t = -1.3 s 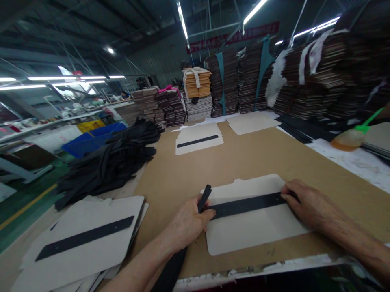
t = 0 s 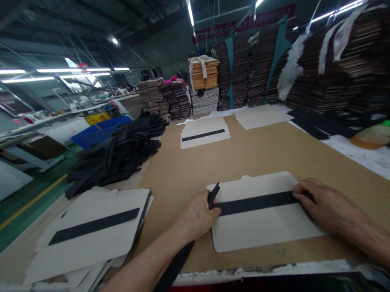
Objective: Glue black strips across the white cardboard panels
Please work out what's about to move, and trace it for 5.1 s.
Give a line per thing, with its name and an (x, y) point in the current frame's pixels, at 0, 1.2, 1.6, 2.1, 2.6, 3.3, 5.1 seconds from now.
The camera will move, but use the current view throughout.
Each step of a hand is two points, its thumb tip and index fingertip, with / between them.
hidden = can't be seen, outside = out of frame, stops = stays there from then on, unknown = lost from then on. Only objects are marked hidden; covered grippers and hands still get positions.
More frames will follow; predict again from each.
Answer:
white cardboard panel: (258, 212) (254, 209) (256, 216) (260, 214) (215, 121) (202, 139) (204, 138)
black strip: (256, 203) (256, 204) (256, 221) (261, 217) (212, 124) (201, 140) (204, 138)
bundle of black strips: (185, 251) (176, 232) (145, 236) (169, 233) (189, 127) (157, 159) hidden
left hand: (217, 210)/(216, 206) (215, 229)/(228, 209) (215, 237)/(220, 229) (214, 241)/(223, 225) (178, 134)/(189, 131) (180, 153)/(187, 147) unknown
right hand: (297, 193)/(296, 198) (310, 215)/(284, 201) unknown

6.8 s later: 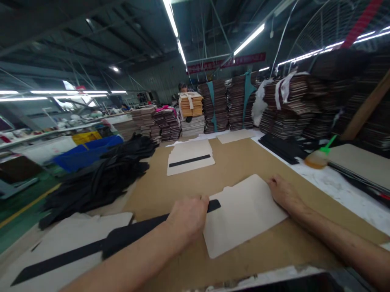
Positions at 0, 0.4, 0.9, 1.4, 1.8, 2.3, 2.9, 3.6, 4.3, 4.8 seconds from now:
bundle of black strips: (155, 226) outside outside outside outside (158, 258) (164, 247) (166, 247) (165, 256) (173, 247)
white cardboard panel: (243, 214) (211, 256) (212, 256) (212, 256) (212, 256) (212, 256) (212, 256) (209, 254) (209, 254) (212, 253)
black strip: hidden hidden hidden outside outside (214, 249) (213, 242) (214, 242) (219, 245) (221, 242)
left hand: (196, 211)/(204, 208) outside/(175, 277) outside outside outside (172, 261)/(172, 261) (176, 251)/(176, 250) (177, 250)/(176, 248) (171, 261)/(175, 259) (175, 253)/(175, 250)
right hand: (269, 181)/(268, 185) (263, 224)/(261, 224) outside outside outside (255, 235)/(258, 231) (254, 227)/(255, 225) (254, 229)/(254, 226) (256, 233)/(258, 229) (257, 235)/(258, 229)

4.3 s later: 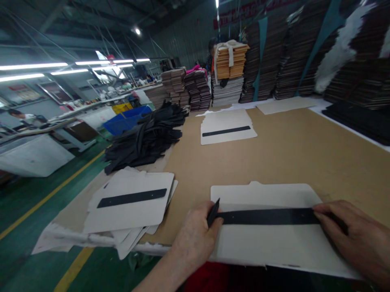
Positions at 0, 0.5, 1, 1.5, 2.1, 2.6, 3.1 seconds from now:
bundle of black strips: (212, 214) (215, 208) (216, 206) (219, 208) (180, 236) (169, 198) (156, 158)
white cardboard panel: (271, 225) (271, 224) (271, 224) (270, 225) (269, 220) (268, 186) (267, 142)
black strip: (268, 217) (269, 215) (269, 214) (268, 213) (263, 211) (262, 184) (261, 153)
left hand: (219, 220)/(222, 219) (219, 213)/(217, 210) (219, 213)/(216, 208) (219, 215)/(221, 207) (210, 228)/(232, 209) unknown
right hand: (318, 216)/(317, 211) (318, 217)/(316, 211) (318, 217)/(316, 211) (319, 214)/(313, 211) (337, 237)/(298, 212) unknown

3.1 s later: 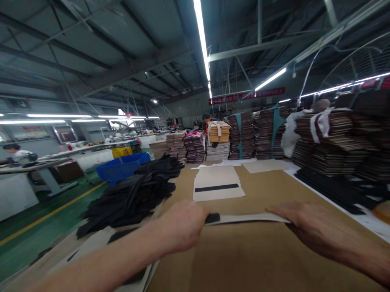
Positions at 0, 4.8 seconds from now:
white cardboard panel: (244, 218) (219, 193)
black strip: (247, 221) (219, 194)

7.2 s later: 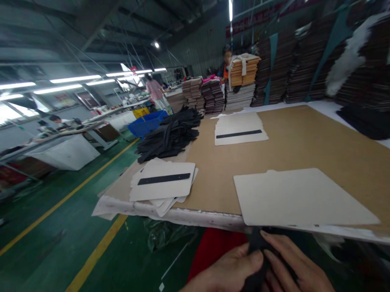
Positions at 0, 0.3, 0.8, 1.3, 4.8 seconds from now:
bundle of black strips: (255, 255) (257, 262) (251, 251) (231, 193) (239, 191)
white cardboard panel: (296, 197) (296, 197) (296, 197) (296, 197) (286, 194)
black strip: hidden hidden (275, 265) (283, 199) (285, 190)
left hand: (263, 257)/(276, 270) (266, 253)/(274, 266) (272, 275)/(272, 270) (243, 199)/(241, 202) (247, 193)/(246, 193)
right hand: (272, 263)/(260, 241) (277, 258)/(265, 237) (288, 256)/(290, 275) (343, 194)/(343, 190) unknown

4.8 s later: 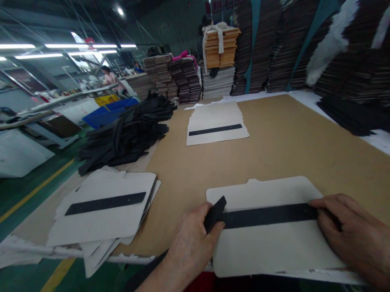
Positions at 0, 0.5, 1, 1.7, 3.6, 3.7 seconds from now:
bundle of black strips: (210, 219) (211, 216) (211, 214) (175, 249) (191, 111) (149, 113)
white cardboard panel: (271, 227) (270, 227) (268, 226) (267, 221) (235, 110) (218, 112)
black strip: (268, 216) (269, 216) (266, 215) (268, 214) hidden (214, 108)
left hand: (220, 223)/(220, 220) (220, 225)/(218, 218) (219, 225)/(217, 216) (211, 239)/(234, 216) (173, 114)/(188, 117) (180, 116)/(187, 119)

